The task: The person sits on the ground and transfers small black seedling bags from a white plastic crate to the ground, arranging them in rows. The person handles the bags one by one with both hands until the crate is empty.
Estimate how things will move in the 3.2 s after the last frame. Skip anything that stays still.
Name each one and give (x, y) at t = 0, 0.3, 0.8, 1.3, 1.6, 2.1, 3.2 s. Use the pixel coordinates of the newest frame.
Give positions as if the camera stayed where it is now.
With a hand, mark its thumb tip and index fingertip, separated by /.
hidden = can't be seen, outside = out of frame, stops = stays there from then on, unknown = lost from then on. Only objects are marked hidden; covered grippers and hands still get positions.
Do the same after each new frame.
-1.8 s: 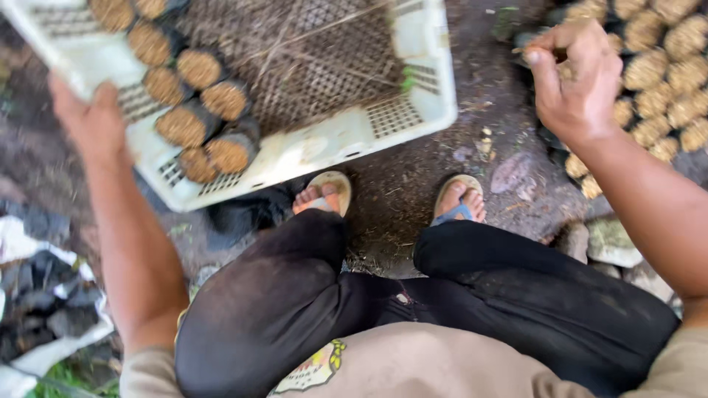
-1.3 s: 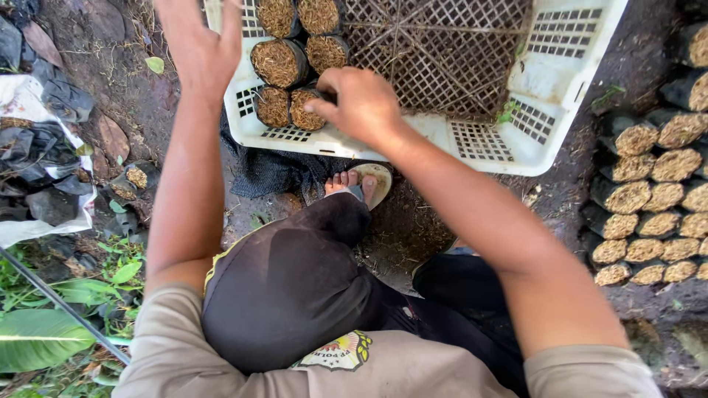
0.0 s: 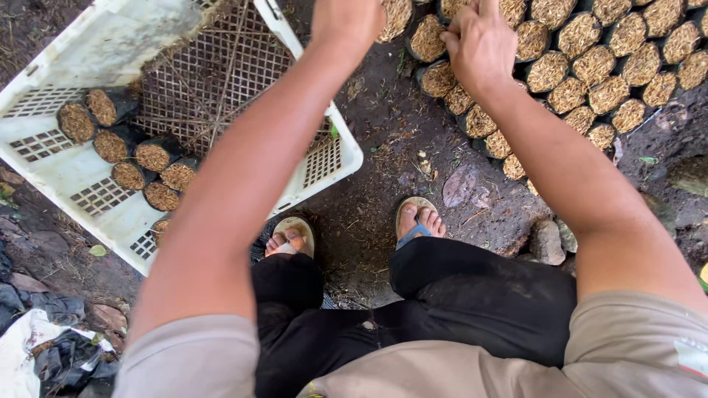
black seedling bag: (154, 156) (154, 156) (154, 156) (154, 156) (153, 139) outside hidden
black seedling bag: (179, 175) (179, 175) (179, 175) (179, 175) (181, 158) hidden hidden
black seedling bag: hidden (404, 20) (351, 61) hidden hidden hidden hidden
right hand: (445, 34)/(460, 33) (445, 40)/(458, 32) (340, 39)/(364, 55) (187, 169)/(178, 160) (177, 142)/(179, 138) outside outside

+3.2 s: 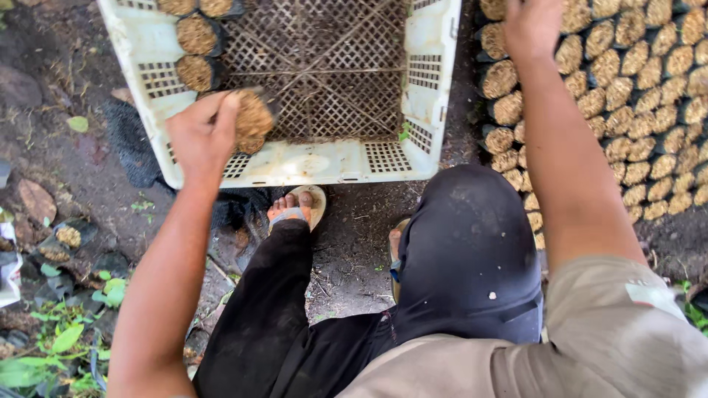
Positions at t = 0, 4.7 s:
left hand: (234, 98)/(233, 94) (159, 137)/(103, 108)
right hand: outside (316, 20)/(316, 13)

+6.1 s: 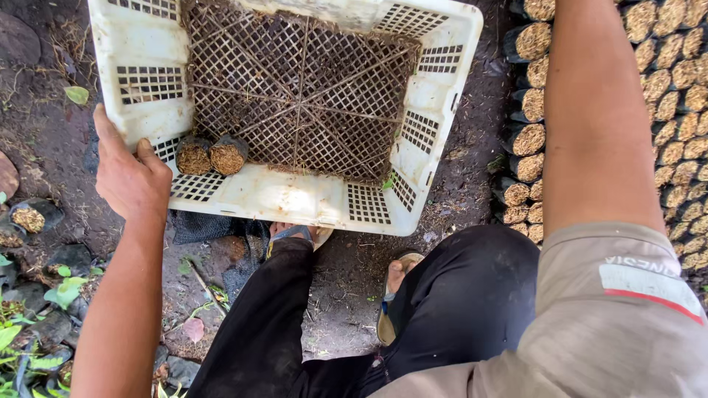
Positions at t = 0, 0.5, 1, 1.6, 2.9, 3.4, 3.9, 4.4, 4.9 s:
white plastic crate: (298, 105) (295, 105) (291, 106) (295, 109) (297, 99) (248, 114) (189, 205) (47, 392) (136, 329)
black seedling bag: (194, 157) (194, 157) (194, 157) (177, 142) hidden hidden hidden hidden hidden
left hand: (144, 148)/(93, 110) (142, 148)/(93, 108) (133, 131)/(75, 89) (133, 131)/(74, 88) (138, 142)/(86, 106) (131, 181)/(116, 173) (90, 341)/(69, 358) outside outside

